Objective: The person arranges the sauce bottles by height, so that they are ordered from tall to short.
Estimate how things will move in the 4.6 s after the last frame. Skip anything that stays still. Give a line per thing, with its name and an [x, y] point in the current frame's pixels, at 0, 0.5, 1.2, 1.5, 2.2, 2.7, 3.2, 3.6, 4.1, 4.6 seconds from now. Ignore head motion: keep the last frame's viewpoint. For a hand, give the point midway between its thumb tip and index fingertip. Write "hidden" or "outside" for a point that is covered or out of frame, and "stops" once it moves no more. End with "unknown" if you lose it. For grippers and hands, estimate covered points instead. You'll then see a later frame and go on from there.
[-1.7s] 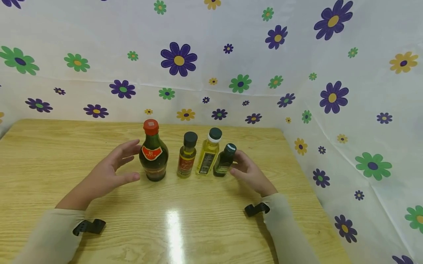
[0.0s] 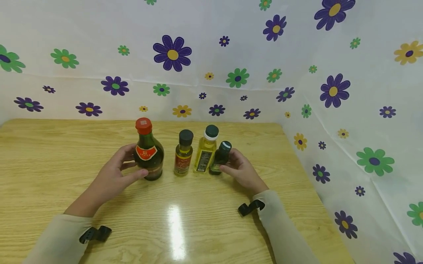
large green bottle with red cap: [149, 153] [148, 152] [148, 153] [144, 151] [128, 135] [134, 127] [139, 127] stops
left hand: [148, 156] [149, 154] [155, 152] [151, 150] [135, 134] [138, 125] [144, 125] [145, 123] [144, 124] [136, 126]

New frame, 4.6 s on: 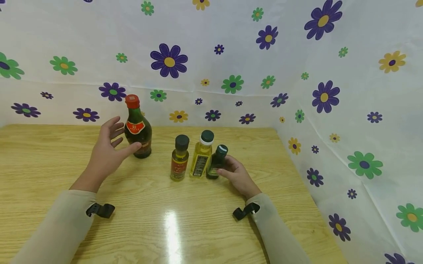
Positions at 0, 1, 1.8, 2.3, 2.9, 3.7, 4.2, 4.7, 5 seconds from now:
small oil bottle with red label: [180, 158] [180, 158] [180, 158] [180, 158] [179, 158] [179, 158] [173, 160] [163, 160] [156, 161]
left hand: [133, 130] [150, 158] [170, 164] [175, 158] [181, 159] [184, 157] [179, 159] [169, 160] [162, 160]
right hand: [216, 163] [215, 164] [216, 164] [215, 164] [216, 164] [216, 164] [218, 166] [230, 149] [224, 139]

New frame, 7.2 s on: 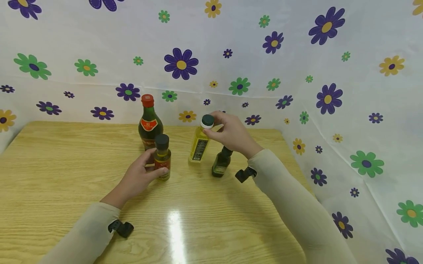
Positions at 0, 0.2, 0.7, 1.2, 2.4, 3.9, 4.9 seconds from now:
square yellow oil bottle with black label: [201, 140] [195, 133] [186, 129] [178, 130] stops
right hand: [205, 127] [199, 120] [188, 116] [180, 117] [177, 117] [227, 146] [230, 154]

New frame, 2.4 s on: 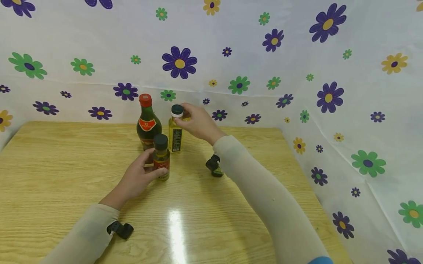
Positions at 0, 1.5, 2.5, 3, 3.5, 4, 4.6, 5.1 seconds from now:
small oil bottle with red label: [161, 158] [161, 158] [161, 158] [161, 158] [162, 158] [162, 159] [165, 161] [178, 161]
small dark green bottle: [218, 170] [222, 160] [227, 163] [237, 160] [247, 162] stops
left hand: [167, 157] [168, 158] [168, 158] [168, 158] [167, 158] [167, 158] [171, 162] [182, 162]
right hand: [176, 117] [227, 146] [229, 154] [241, 152] [250, 153] [253, 154] stops

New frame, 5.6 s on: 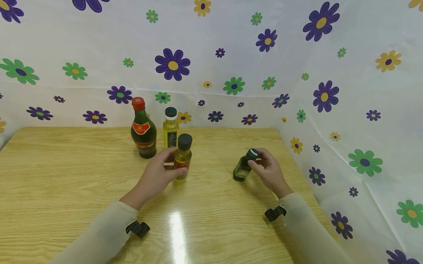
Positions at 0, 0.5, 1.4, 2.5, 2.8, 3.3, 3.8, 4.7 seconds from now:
small oil bottle with red label: [182, 158] [197, 147] [202, 135] [199, 134] stops
left hand: [187, 158] [201, 147] [205, 136] [201, 133] [201, 133] [198, 142] [175, 151] [142, 127]

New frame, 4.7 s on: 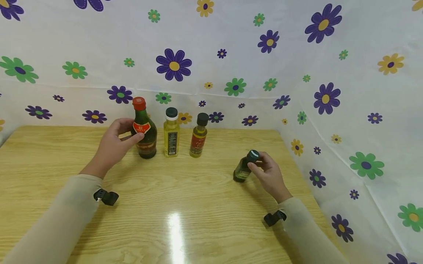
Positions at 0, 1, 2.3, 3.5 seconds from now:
small dark green bottle: [245, 166] [240, 161] [222, 138] [219, 141]
right hand: [249, 159] [246, 153] [225, 130] [222, 132]

